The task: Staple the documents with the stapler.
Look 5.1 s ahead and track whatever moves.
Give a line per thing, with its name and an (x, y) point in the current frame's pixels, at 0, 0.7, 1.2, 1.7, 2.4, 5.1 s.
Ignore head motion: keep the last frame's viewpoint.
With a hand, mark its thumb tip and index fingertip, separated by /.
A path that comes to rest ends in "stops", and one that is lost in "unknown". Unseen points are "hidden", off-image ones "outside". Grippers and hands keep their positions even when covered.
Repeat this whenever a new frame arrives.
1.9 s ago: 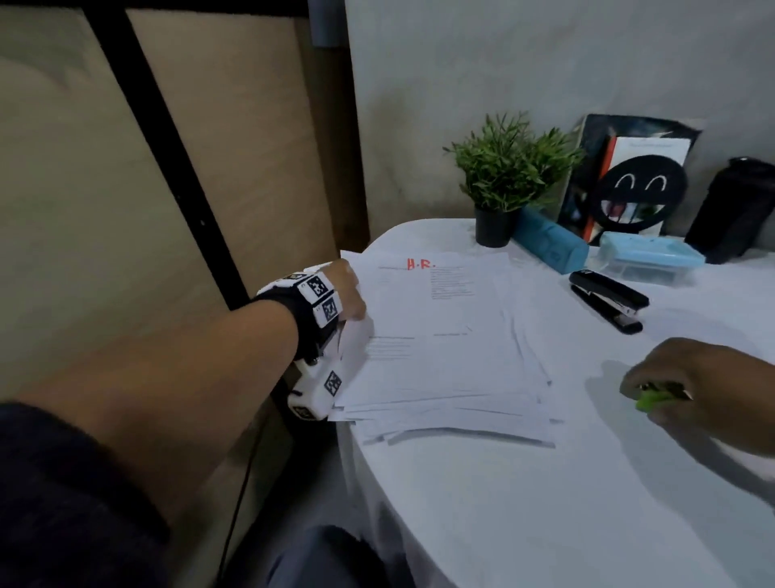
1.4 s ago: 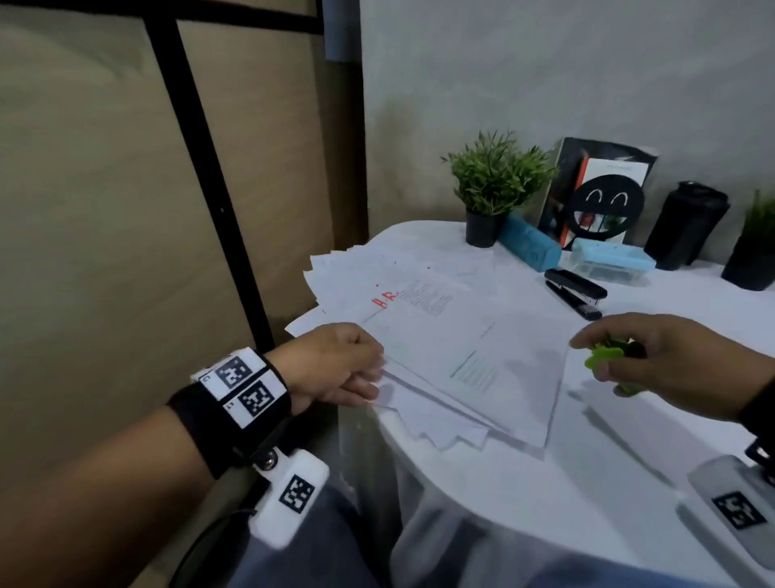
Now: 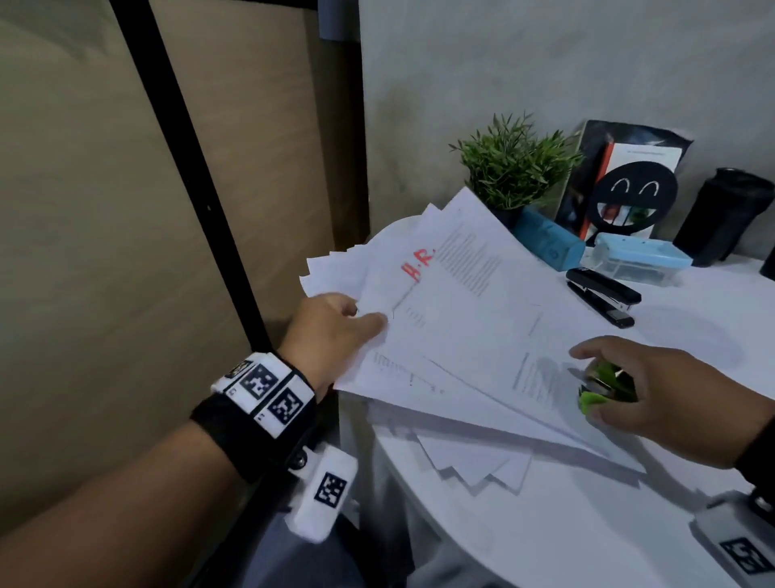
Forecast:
white papers marked H.R.: (472, 327) (470, 355) (476, 334) (490, 313) (511, 338) hidden
green staple remover: (602, 388) (519, 394) (496, 371) (503, 365) (548, 383) (621, 419)
left hand: (385, 313)/(369, 322) (447, 359)/(458, 354) (457, 367)/(474, 354) (455, 358)/(480, 344) (490, 358)/(504, 359) unknown
right hand: (581, 416)/(566, 360) (506, 424)/(496, 371) (475, 396)/(483, 360) (477, 383)/(492, 363) (528, 412)/(519, 377) unknown

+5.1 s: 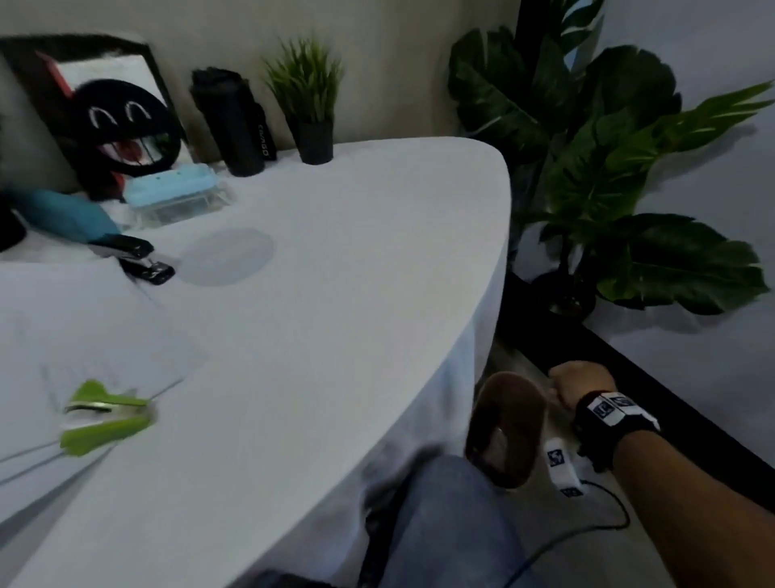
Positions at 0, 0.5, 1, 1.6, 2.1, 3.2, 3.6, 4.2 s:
green staple remover: (104, 417) (104, 417) outside outside outside outside outside outside

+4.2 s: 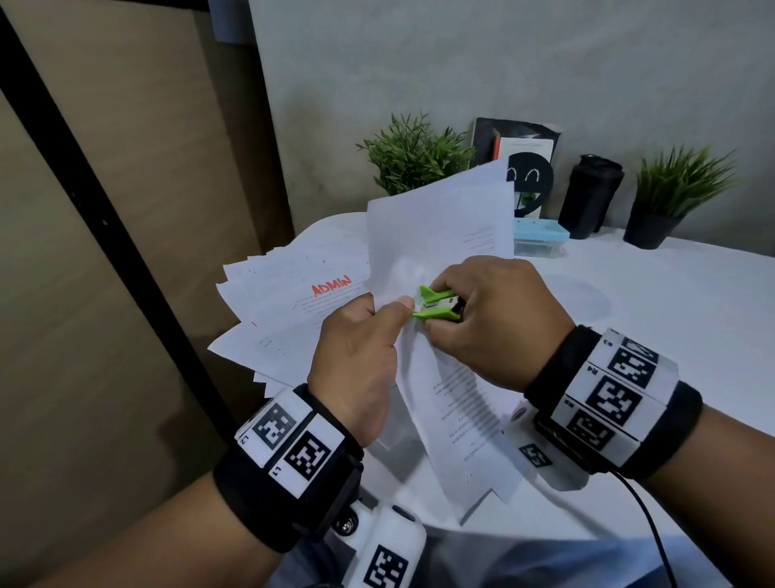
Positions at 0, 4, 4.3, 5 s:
white papers marked H.R.: (430, 279) (416, 250) (428, 223) (451, 211)
green staple remover: (437, 304) (588, 355) stops
left hand: (408, 296)/(422, 299) (348, 232)/(365, 212) (341, 198)/(364, 172) (362, 189)/(378, 191)
right hand: (424, 314)/(439, 315) outside (569, 234)/(540, 220) (569, 191)/(536, 204)

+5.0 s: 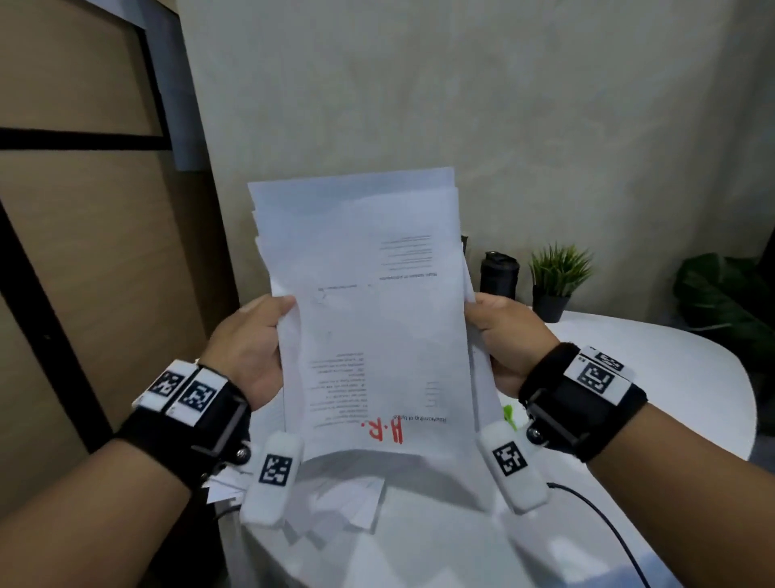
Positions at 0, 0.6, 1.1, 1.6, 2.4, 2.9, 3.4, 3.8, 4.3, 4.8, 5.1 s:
white papers marked H.R.: (369, 315) (390, 338) (387, 332) (392, 327) (347, 253) (309, 346) (287, 340) (309, 332) (330, 330) (365, 332) (367, 338)
green staple remover: (509, 416) (509, 416) (509, 416) (509, 416) (509, 416) (509, 416) (450, 433) (458, 434) stops
black stapler: (437, 357) (437, 357) (437, 357) (437, 357) (437, 357) (437, 357) (437, 357) (437, 357) (471, 365) (525, 168) (507, 220)
left hand: (298, 302)/(312, 301) (314, 309)/(310, 330) (308, 319)/(324, 308) (332, 327)/(345, 313) (269, 287)/(260, 280) (311, 278)/(290, 285) (260, 291)/(259, 295) (269, 304)/(278, 311) (286, 295)/(301, 297) (319, 285)/(335, 293) (319, 291)/(337, 297)
right hand: (449, 298)/(432, 307) (435, 329)/(438, 311) (428, 314)/(434, 291) (429, 315)/(433, 295) (447, 300)/(444, 302) (422, 292)/(420, 283) (461, 436)/(452, 425) (429, 326)/(438, 321) (461, 357)/(470, 354) (552, 127)/(526, 142) (520, 184)/(495, 215)

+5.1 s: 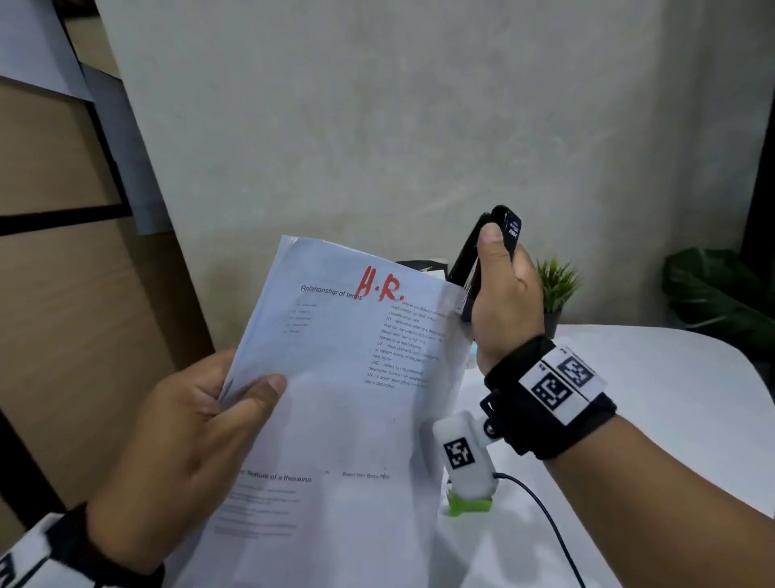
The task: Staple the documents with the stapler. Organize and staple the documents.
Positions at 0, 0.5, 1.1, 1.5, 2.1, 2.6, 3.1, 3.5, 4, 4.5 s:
white papers marked H.R.: (339, 430) (326, 456) (359, 411) (545, 357) (519, 414) stops
white papers marked ADMIN: (329, 579) (329, 579) (329, 579) (329, 579) (329, 579) (276, 531) (294, 519) (308, 511) (296, 523) (300, 516)
green staple remover: (466, 502) (466, 502) (466, 502) (466, 502) (466, 502) (445, 463) (425, 472) (415, 453) (393, 495) (395, 498)
black stapler: (482, 261) (459, 358) (455, 425) stops
left hand: (280, 375)/(301, 381) (261, 421)/(283, 411) (289, 426)/(305, 405) (361, 453)/(348, 444) (328, 572)/(319, 555) (232, 492)/(204, 480) (232, 454)/(218, 432) (214, 441)/(227, 426) (234, 459)/(214, 474) (247, 458)/(242, 429)
right hand: (489, 221)/(469, 253) (437, 334)/(442, 338) (434, 348)/(452, 374) (590, 360)/(601, 371) (470, 479)/(463, 439) (426, 482)/(423, 468) (416, 503)/(413, 471) (397, 487)/(403, 443) (388, 526)/(373, 487) (388, 528)/(373, 484)

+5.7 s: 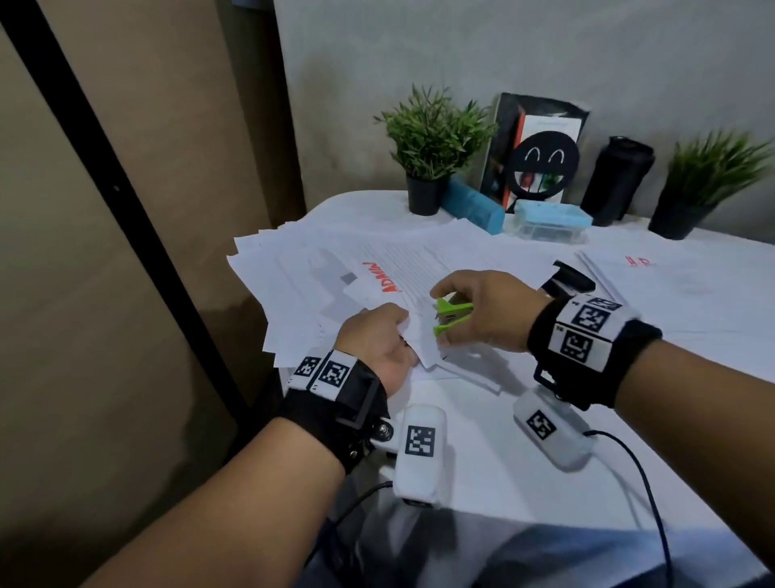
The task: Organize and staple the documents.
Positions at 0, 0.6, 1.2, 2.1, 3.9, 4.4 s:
white papers marked ADMIN: (430, 273) (421, 273) (423, 268) (443, 283) hidden hidden
green staple remover: (452, 315) (439, 305) (440, 300) (512, 359) stops
right hand: (437, 341)/(433, 301) (424, 322)/(428, 294) (424, 319)/(430, 295) (490, 344)/(482, 309) outside outside

